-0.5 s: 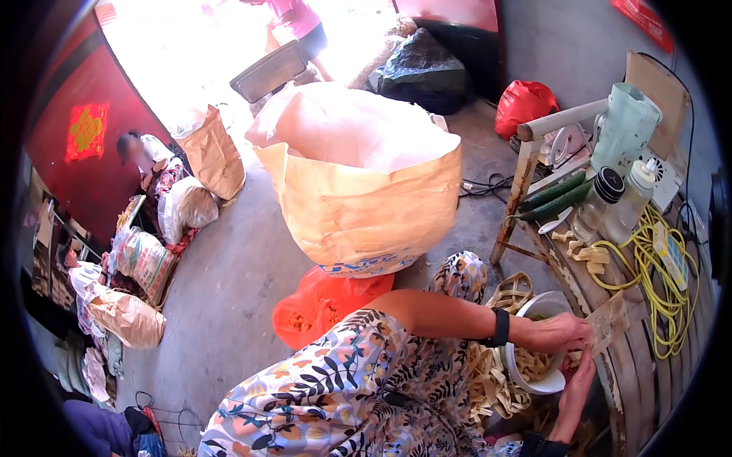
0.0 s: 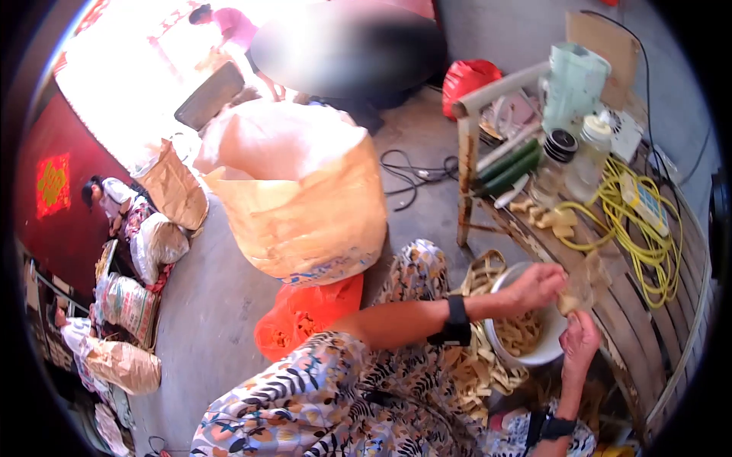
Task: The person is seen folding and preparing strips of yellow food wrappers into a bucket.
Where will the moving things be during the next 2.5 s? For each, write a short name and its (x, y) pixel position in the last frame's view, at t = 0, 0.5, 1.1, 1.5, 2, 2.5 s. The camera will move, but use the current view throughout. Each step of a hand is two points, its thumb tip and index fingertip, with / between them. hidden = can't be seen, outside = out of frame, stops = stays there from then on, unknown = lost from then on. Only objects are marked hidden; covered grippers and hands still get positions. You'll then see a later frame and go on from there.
folded yellow tofu-skin strip: (568, 303) (580, 286) (574, 306) (564, 301) (561, 293) (560, 292)
left hand: (564, 278)/(559, 288) (576, 272)/(569, 284) (571, 300)/(567, 307) (567, 282)/(562, 290) (566, 313)/(560, 313) (564, 306)/(560, 310)
right hand: (572, 314)/(567, 313) (582, 316)/(580, 311) (570, 308)/(558, 311) (566, 309)/(551, 311) (558, 317)/(550, 319) (555, 322)/(550, 326)

